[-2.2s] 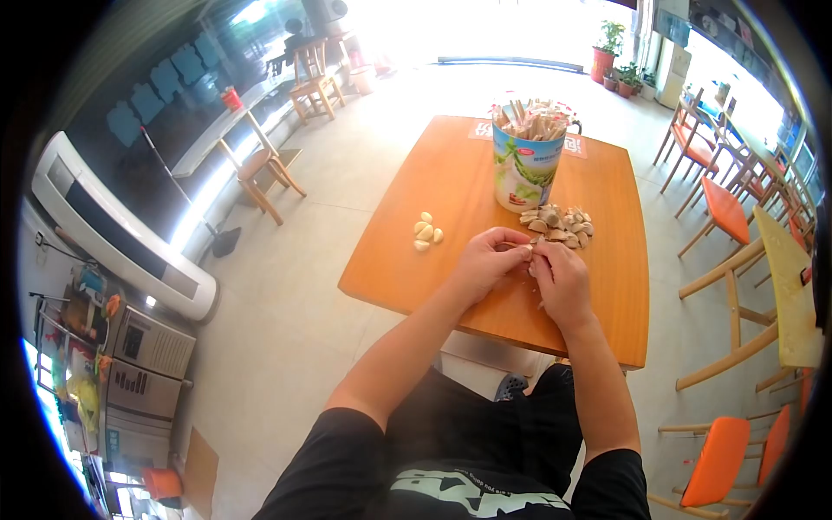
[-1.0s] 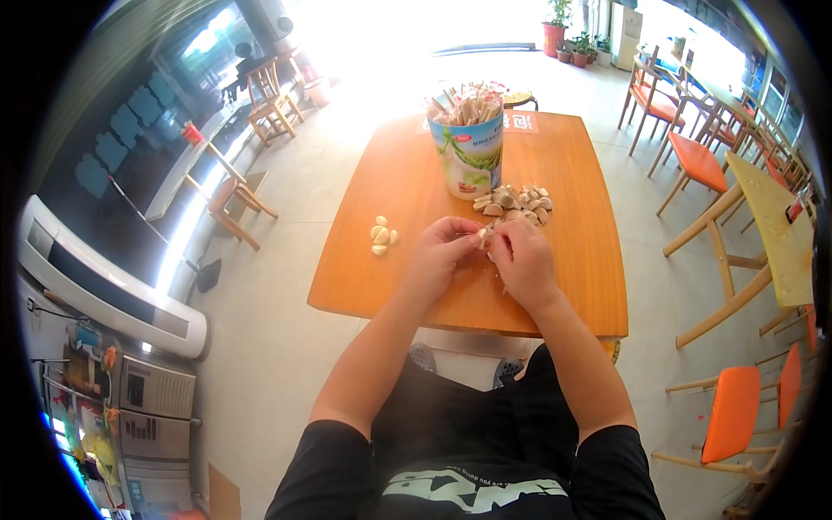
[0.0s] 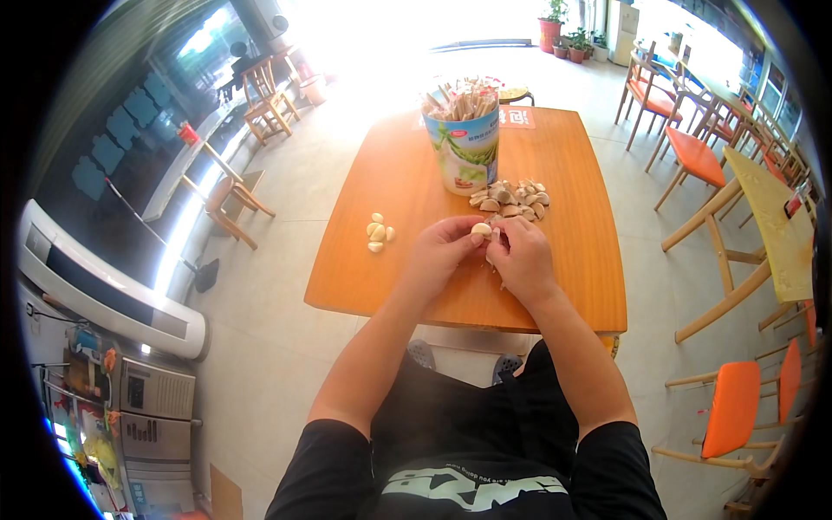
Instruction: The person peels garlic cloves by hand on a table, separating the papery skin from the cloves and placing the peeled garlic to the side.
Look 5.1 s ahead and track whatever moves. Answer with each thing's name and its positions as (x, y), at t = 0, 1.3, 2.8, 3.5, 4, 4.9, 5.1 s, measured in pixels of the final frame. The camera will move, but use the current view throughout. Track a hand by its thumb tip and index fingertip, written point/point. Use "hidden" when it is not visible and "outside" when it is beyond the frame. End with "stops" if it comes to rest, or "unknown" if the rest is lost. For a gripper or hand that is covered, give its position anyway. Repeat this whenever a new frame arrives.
right hand: (497, 233)/(497, 227) (499, 234)/(502, 231) (493, 244)/(492, 240) stops

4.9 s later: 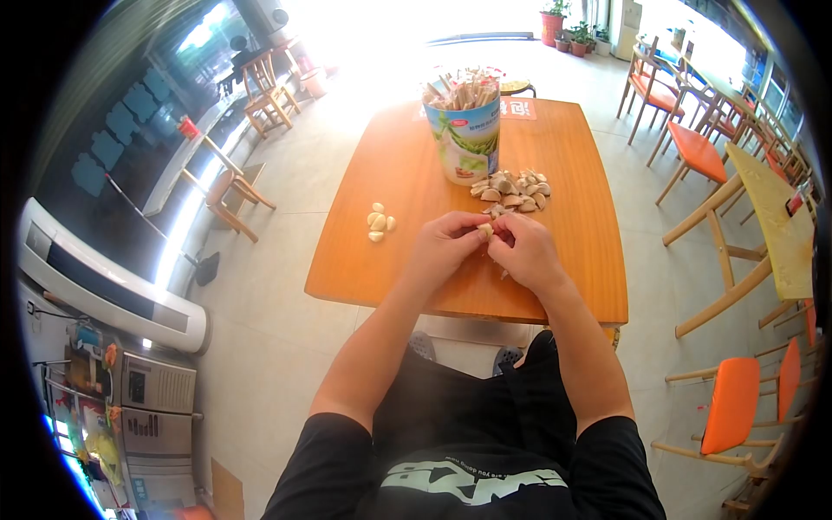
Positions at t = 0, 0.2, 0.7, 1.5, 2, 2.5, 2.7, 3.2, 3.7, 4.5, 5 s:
garlic clove: (485, 230) (483, 229) (465, 216) (394, 203) stops
left hand: (483, 232)/(487, 220) (482, 229)/(487, 218) (463, 217)/(463, 212) (440, 230)/(446, 215) (469, 226)/(473, 200) (470, 226)/(472, 222) (470, 239)/(473, 236) (476, 232)/(481, 224) (457, 231)/(458, 230) (485, 230)/(488, 227) (471, 230)/(471, 214)
right hand: (495, 238)/(497, 235) (494, 236)/(498, 231) (511, 214)/(509, 210) (506, 210)/(500, 204) (504, 210)/(495, 205) (502, 219)/(489, 208) (511, 229)/(499, 220) (499, 208)/(496, 206) (507, 207)/(501, 208) (516, 211)/(508, 214) (506, 233)/(497, 232)

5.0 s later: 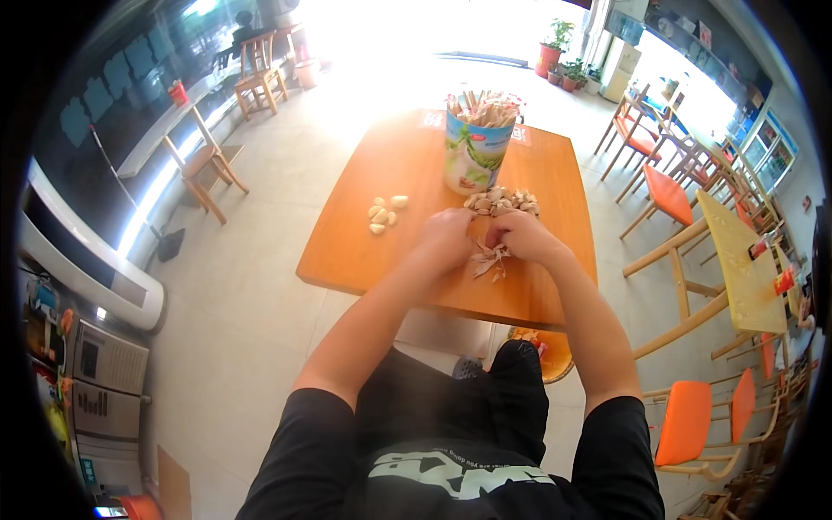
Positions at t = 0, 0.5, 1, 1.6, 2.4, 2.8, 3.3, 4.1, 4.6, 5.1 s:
bunch of papery garlic skins: (490, 260) (490, 260) (470, 261) (468, 253) hidden hidden hidden hidden hidden hidden
left hand: (469, 234)/(470, 220) (463, 238)/(475, 234) (443, 241)/(454, 235) (447, 245)/(458, 239) (449, 244)/(460, 239) (450, 243)/(458, 240) (448, 244)/(457, 239) (450, 246)/(458, 241) stops
right hand: (500, 241)/(491, 240) (509, 240)/(503, 238) (465, 263)/(496, 241) (488, 257)/(499, 259) (566, 327)/(562, 333) (549, 339)/(547, 345) (576, 329)/(563, 332) (533, 284)/(536, 281) (624, 294)/(621, 297) (560, 341)/(561, 344)

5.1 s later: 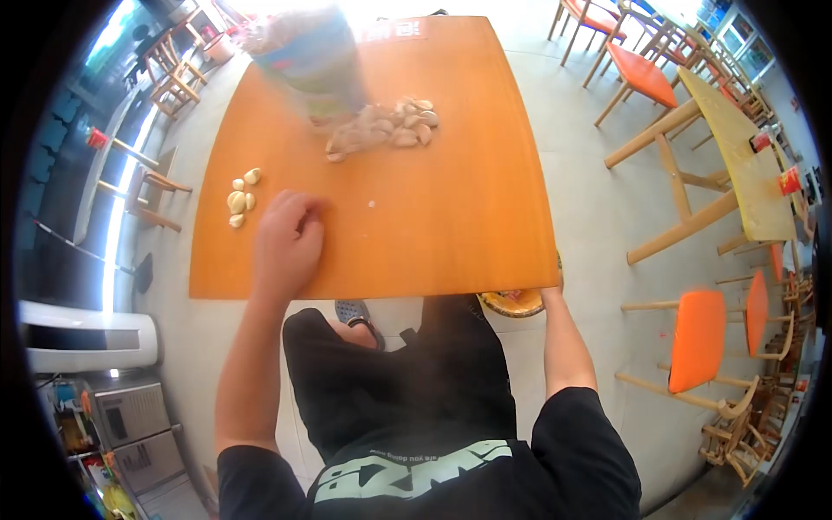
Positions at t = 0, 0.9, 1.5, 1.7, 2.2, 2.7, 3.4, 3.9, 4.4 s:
garlic clove: hidden (415, 127) (327, 171) (315, 177) (321, 167) (321, 167) (321, 175) (327, 183) (323, 177)
left hand: (312, 215)/(320, 205) (310, 215)/(316, 211) (299, 185)/(312, 184) (304, 174)/(317, 175) (312, 162)/(320, 154) (313, 166)/(323, 158) (315, 173)/(322, 166) (318, 181)/(325, 171) (313, 179)/(322, 160)
right hand: (535, 266)/(537, 269) (424, 134)/(420, 125) (336, 179)/(334, 167) (322, 177)/(322, 169) (334, 171)/(328, 163) (333, 177)/(327, 166) (333, 181)/(330, 178) (346, 176)/(346, 171) (352, 171)/(351, 166)

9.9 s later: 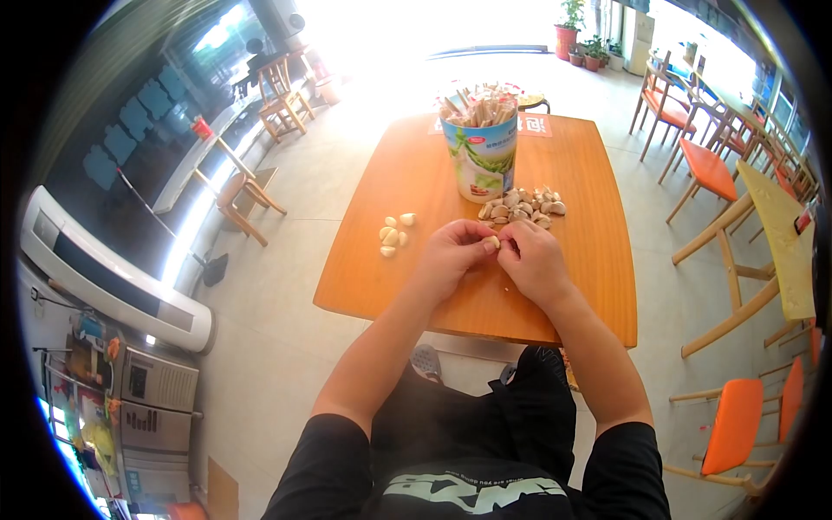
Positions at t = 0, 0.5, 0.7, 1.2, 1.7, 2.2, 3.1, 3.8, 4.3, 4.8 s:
left hand: (490, 241)/(491, 233) (489, 240)/(489, 233) (489, 241)/(489, 233) (490, 249)/(491, 239) (486, 238)/(492, 228) (487, 236)/(493, 228) (488, 240)/(491, 230) (489, 239)/(493, 226) (455, 224)/(456, 215) (422, 228)/(428, 220)
right hand: (505, 244)/(506, 239) (506, 243)/(502, 240) (505, 242)/(503, 240) (508, 241)/(512, 241) (512, 240)/(510, 238) (502, 241)/(502, 239) (504, 242)/(504, 240) (507, 240)/(509, 238) (521, 241)/(518, 237) (531, 227)/(523, 212)

